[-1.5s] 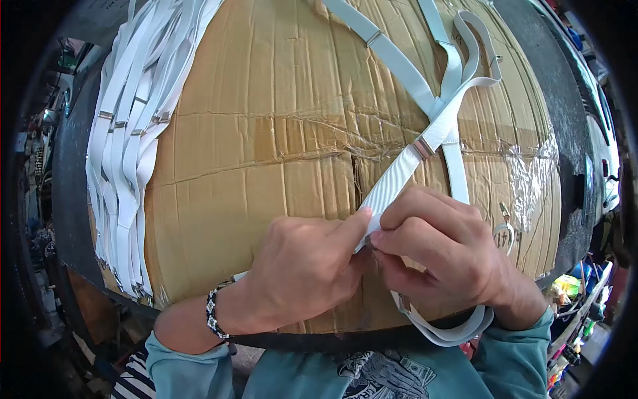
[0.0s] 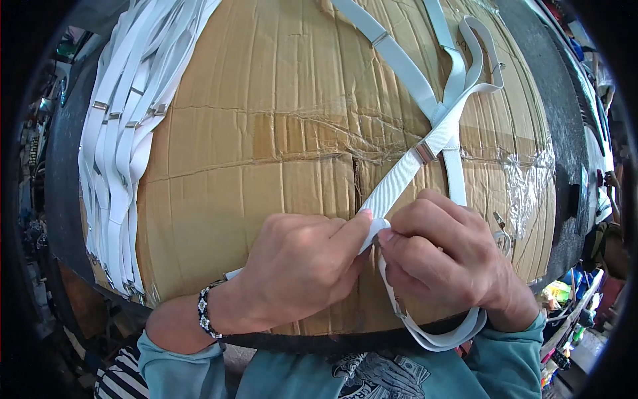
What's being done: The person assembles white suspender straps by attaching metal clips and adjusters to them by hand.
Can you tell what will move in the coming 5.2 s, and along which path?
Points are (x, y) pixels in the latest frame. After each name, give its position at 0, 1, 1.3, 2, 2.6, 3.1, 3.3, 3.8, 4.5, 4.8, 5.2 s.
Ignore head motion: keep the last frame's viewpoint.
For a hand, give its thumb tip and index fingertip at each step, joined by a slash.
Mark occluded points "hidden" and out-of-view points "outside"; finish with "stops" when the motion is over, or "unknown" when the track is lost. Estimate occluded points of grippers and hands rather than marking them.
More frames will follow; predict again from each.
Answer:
white Y-shaped suspenders with metal clips: (374, 229) (373, 231) (370, 228) (348, 186) (347, 207) (361, 229) (356, 240) (365, 268) (391, 262) (401, 247) (401, 252)
small brown rubbing block: hidden (392, 237) (429, 211) (526, 129) (595, 149) (436, 217) (425, 233) (399, 264) (439, 231) (443, 217) (443, 229)
left hand: (357, 254)/(367, 220) (342, 253)/(370, 222) (359, 252)/(364, 224) (306, 198)/(357, 167) (345, 254)/(264, 228) (381, 230)/(386, 208) (365, 243)/(378, 226) (369, 271)/(386, 249) (343, 270)/(341, 170) (231, 170)/(239, 54) (403, 271)/(413, 201)
right hand: (404, 260)/(412, 248) (405, 247)/(412, 239) (392, 253)/(402, 249) (531, 144)/(529, 119) (596, 164)/(593, 141) (446, 223)/(434, 209) (431, 242)/(431, 222) (404, 261)/(411, 248) (446, 240)/(437, 215) (450, 223)/(439, 206) (452, 240)/(443, 213)

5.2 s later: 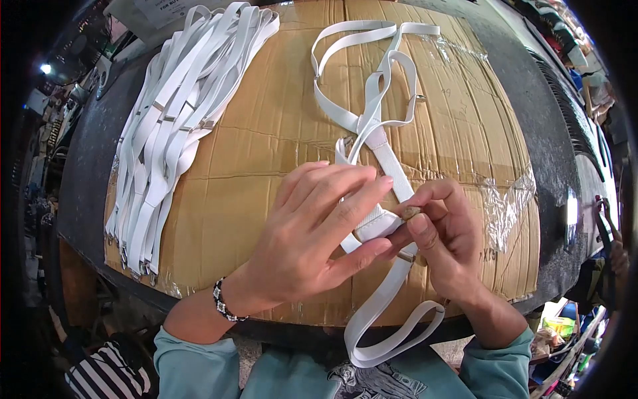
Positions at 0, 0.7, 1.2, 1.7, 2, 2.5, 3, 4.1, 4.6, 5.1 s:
white Y-shaped suspenders with metal clips: (379, 225) (377, 245) (375, 226) (378, 218) (379, 218) (390, 196) (382, 161) (356, 166) (340, 169) (361, 196)
small brown rubbing block: (410, 212) (405, 219) (417, 217) (417, 214) (417, 215) (414, 227) (381, 236) (356, 248) (340, 255) (393, 212)
left hand: (382, 244)/(382, 183) (376, 247)/(376, 224) (342, 265)/(348, 273) (389, 317)/(352, 268) (379, 300)/(353, 259) (365, 244)/(360, 206) (341, 208)/(325, 181) (329, 190)/(322, 149) (342, 181)/(332, 136) (354, 206)/(369, 183)
right hand: (415, 217)/(410, 203) (408, 226)/(402, 209) (424, 221)/(417, 205) (426, 216)/(416, 203) (426, 215)/(416, 204) (413, 233)/(416, 215) (385, 239)/(385, 227) (374, 253)/(375, 243) (357, 266)/(366, 256) (396, 219)/(394, 203)

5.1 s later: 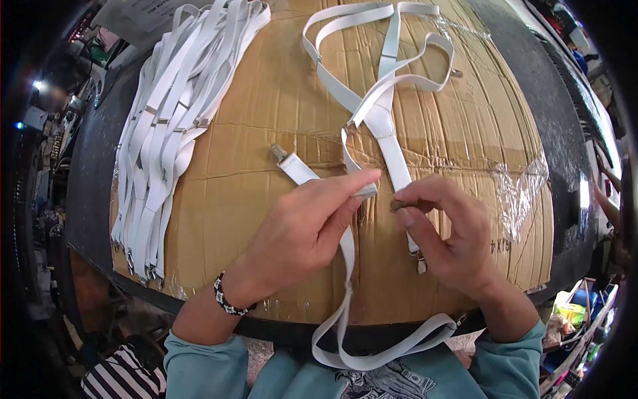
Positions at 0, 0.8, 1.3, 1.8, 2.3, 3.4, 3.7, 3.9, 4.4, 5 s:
white Y-shaped suspenders with metal clips: (364, 190) (372, 200) (377, 204) (377, 207) (378, 207) (377, 206) (379, 207) (376, 208) (373, 207) (362, 197)
small brown rubbing block: (400, 205) (396, 197) (375, 213) (389, 212) (398, 204) (399, 201) (390, 208) (406, 198) (409, 198) (436, 184)
left hand: (357, 201)/(372, 174) (362, 214)/(374, 189) (362, 220)/(369, 193) (361, 222)/(373, 192) (358, 223)/(375, 193) (358, 220)/(373, 193) (358, 220)/(377, 194) (355, 221)/(372, 194) (356, 218)/(369, 193) (364, 206)/(367, 189)
right hand: (403, 213)/(400, 196) (403, 207)/(400, 190) (393, 217)/(383, 204) (400, 216)/(395, 200) (403, 209)/(398, 195) (406, 206)/(402, 194) (403, 212)/(394, 199) (411, 205)/(405, 192) (415, 206)/(410, 192) (436, 192)/(440, 180)

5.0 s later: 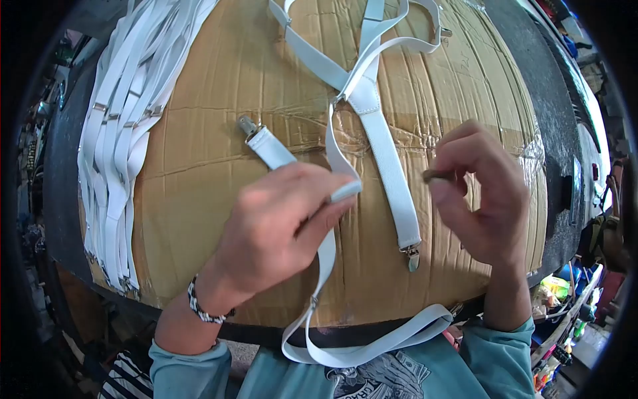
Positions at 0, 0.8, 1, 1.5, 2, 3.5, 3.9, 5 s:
white Y-shaped suspenders with metal clips: (344, 192) (125, 75) (561, 26) (396, 234) (396, 248) (411, 252) stops
small brown rubbing block: (437, 176) (545, 145) (545, 147) (470, 180) (445, 202) (416, 264) (418, 259) (419, 267)
right hand: (435, 184)/(442, 171) (548, 152)/(546, 144) (548, 153)/(546, 143) (469, 193)/(474, 171) (449, 212)/(448, 194) (415, 268)/(425, 256) (416, 264)/(432, 251) (417, 272)/(428, 261)

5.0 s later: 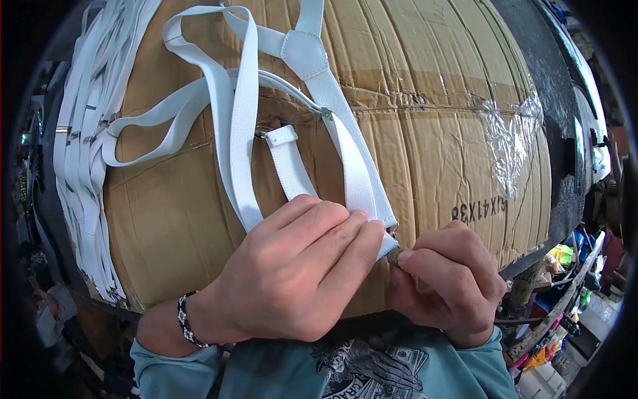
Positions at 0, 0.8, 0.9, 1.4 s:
small brown rubbing block: (396, 257) (387, 263) (396, 253) (381, 263)
right hand: (396, 262)/(405, 251) (388, 265)/(395, 253) (398, 254)/(406, 244) (382, 264)/(393, 256)

